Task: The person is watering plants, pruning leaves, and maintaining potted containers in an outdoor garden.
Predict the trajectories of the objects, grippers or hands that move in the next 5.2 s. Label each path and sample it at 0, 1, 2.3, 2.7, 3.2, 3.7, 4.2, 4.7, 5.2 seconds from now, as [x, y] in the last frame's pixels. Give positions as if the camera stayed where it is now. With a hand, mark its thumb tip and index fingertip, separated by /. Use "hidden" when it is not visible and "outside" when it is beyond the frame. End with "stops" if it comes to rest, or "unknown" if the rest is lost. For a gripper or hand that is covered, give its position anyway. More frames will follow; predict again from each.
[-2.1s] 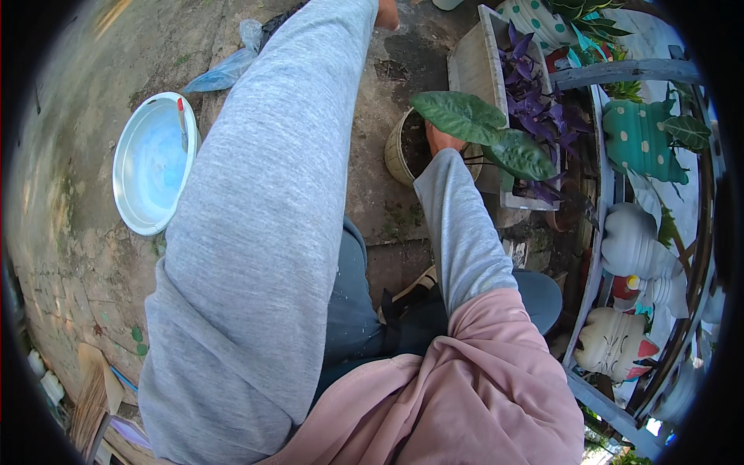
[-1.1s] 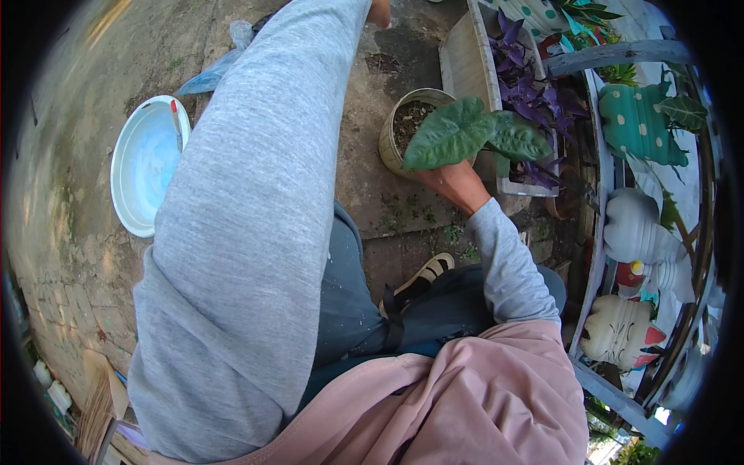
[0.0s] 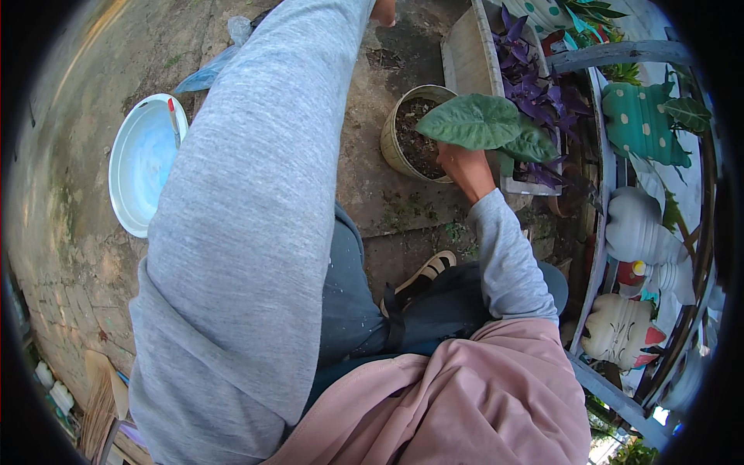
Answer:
left hand: [380, 27]/[361, 12] [364, 26]/[343, 19] [397, 30]/[385, 17] [379, 25]/[367, 15] [383, 24]/[371, 16] [385, 26]/[374, 16] [409, 35]/[398, 22] [392, 25]/[382, 12] [386, 28]/[374, 15]
right hand: [443, 139]/[443, 127] [414, 135]/[415, 124] [424, 157]/[421, 147] [394, 124]/[392, 120] [422, 107]/[422, 108] [418, 119]/[413, 120] [499, 222]/[496, 220] [449, 167]/[448, 162] [424, 166]/[421, 160]

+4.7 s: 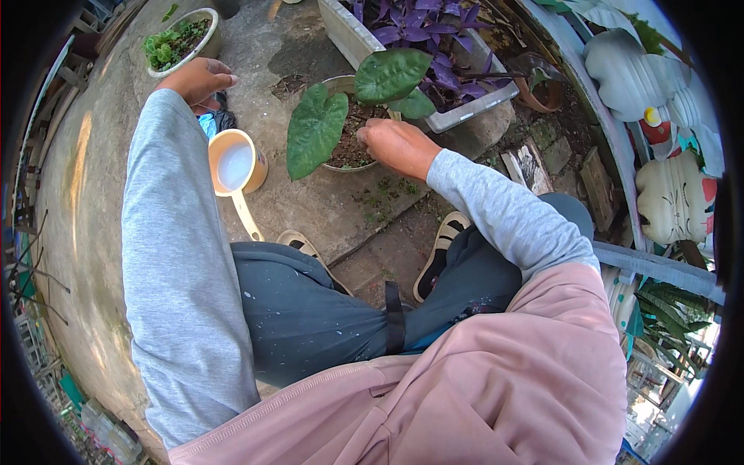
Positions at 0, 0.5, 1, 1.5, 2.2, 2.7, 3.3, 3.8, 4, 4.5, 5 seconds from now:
left hand: [233, 79]/[226, 71] [233, 83]/[226, 77] [235, 81]/[229, 75] [241, 77]/[232, 70] [242, 79]/[234, 72] [247, 77]/[240, 69] [237, 30]/[231, 19] [347, 31]/outside [393, 92]/[395, 59] [218, 356]/[201, 342] [308, 347]/[313, 342]
right hand: [375, 144]/[373, 140] [368, 153]/[365, 149] [353, 158]/[359, 154] [394, 142]/[393, 144] [375, 139]/[378, 137] [383, 122]/[385, 122] [440, 143]/[439, 144] [442, 115]/[442, 107] [455, 98]/[459, 86] [449, 61]/[444, 47] [464, 69]/[468, 69]

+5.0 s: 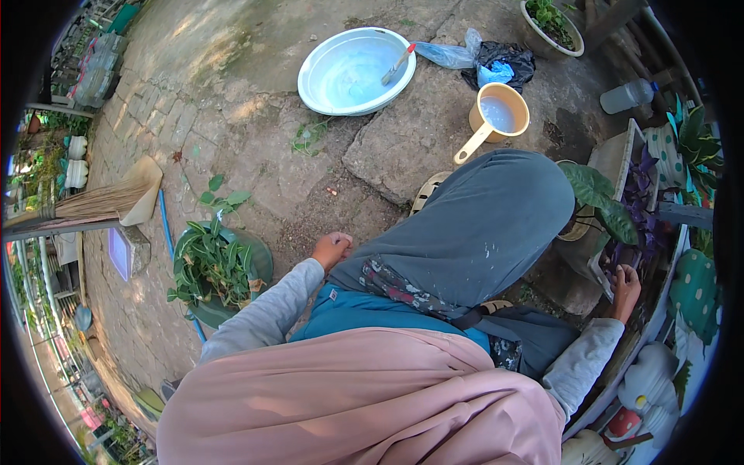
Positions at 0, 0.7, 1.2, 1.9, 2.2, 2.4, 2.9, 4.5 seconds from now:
small cream pot with broad-leaved plant: [574, 219] [574, 219] [574, 219] [574, 219] [574, 219] [574, 219] [574, 219] [547, 204]
left hand: [346, 238]/[349, 240] [328, 273]/[322, 261] [352, 206]/[342, 190] [438, 146]/[437, 138] [440, 130]/[439, 123] [405, 113]/[404, 107] [365, 107]/[364, 104] [566, 96]/[563, 96]
right hand: [620, 266]/[619, 269] [635, 271]/[635, 273] [638, 282]/[641, 284] [640, 296]/[649, 295] [637, 276]/[643, 271] [639, 282]/[644, 276] [564, 261]/[558, 270] [545, 230]/[542, 225]

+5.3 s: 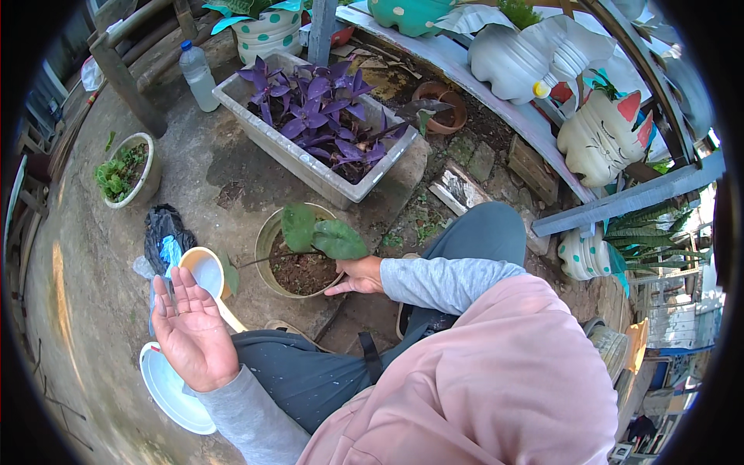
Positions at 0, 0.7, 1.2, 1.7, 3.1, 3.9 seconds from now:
small cream pot with broad-leaved plant: [299, 252] [508, 160] [514, 180] [517, 175] [528, 214] [547, 277]
left hand: [158, 297]/[162, 276] [132, 296]/[133, 277] [116, 319]/[117, 305] [113, 319]/[114, 310] [547, 342]/[548, 306] [232, 283]/[238, 267]
right hand: [333, 264]/[328, 253] [530, 198]/[505, 189] [514, 210]/[504, 209] [510, 196]/[504, 196] [525, 245]/[517, 243] [540, 300]/[533, 297]

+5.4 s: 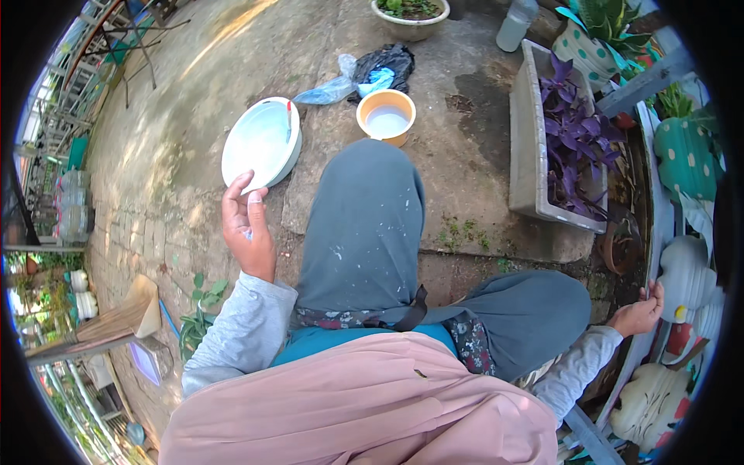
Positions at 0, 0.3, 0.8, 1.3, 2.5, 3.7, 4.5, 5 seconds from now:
large green pot with leafy plant: [198, 331] [198, 331] [198, 331] [198, 331] [226, 266] [250, 258] [249, 260] [233, 252]
left hand: [255, 196]/[250, 179] [264, 320]/[266, 318] [251, 349]/[238, 339] [227, 311]/[209, 309] [283, 241]/[267, 235] [245, 269]/[240, 269] [216, 291]/[221, 294] [199, 279]/[202, 285]
right hand: [653, 293]/[657, 283] [587, 103]/[579, 91] [515, 172]/[510, 166] [518, 183]/[513, 175] [513, 191]/[509, 184] [517, 194]/[513, 186] [261, 213]/[274, 218] [241, 209]/[257, 211]

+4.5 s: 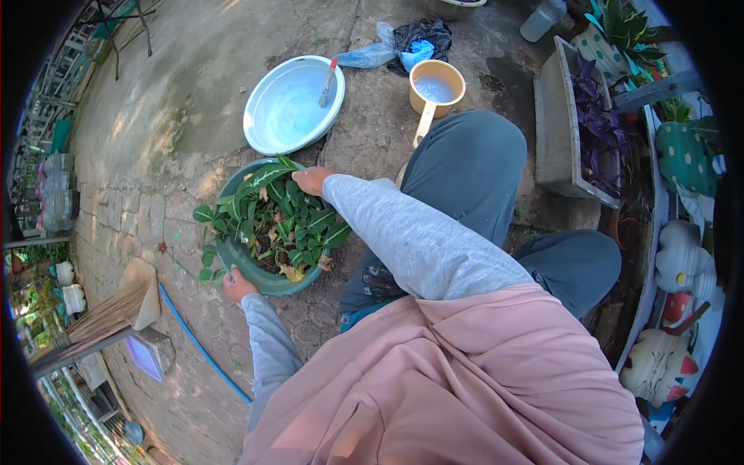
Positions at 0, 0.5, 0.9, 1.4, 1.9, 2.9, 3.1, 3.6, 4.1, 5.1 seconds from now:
large green pot with leafy plant: [276, 227] [259, 217] [216, 129] outside [548, 129] [522, 142] stops
orange plastic water dipper: [436, 88] [436, 88] [436, 88] [436, 88] [436, 88] [436, 88] [437, 88] [391, 57] [212, 114] [226, 164]
left hand: [232, 264]/[236, 268] [212, 250]/[214, 258] [112, 166]/[120, 166] outside [496, 48]/[460, 57] [422, 119]/[391, 119] [433, 127]/[425, 127] [384, 100]/[377, 101] [217, 137]/[215, 143] [234, 183]/[222, 195]
right hand: [301, 171]/[310, 179] [282, 164]/[296, 169] [310, 34]/[303, 66] [637, 63]/[599, 57] [620, 180]/[597, 176] [574, 209]/[577, 203] [571, 220]/[572, 209] [563, 218]/[563, 212] [560, 221]/[559, 216] [587, 173]/[586, 169]

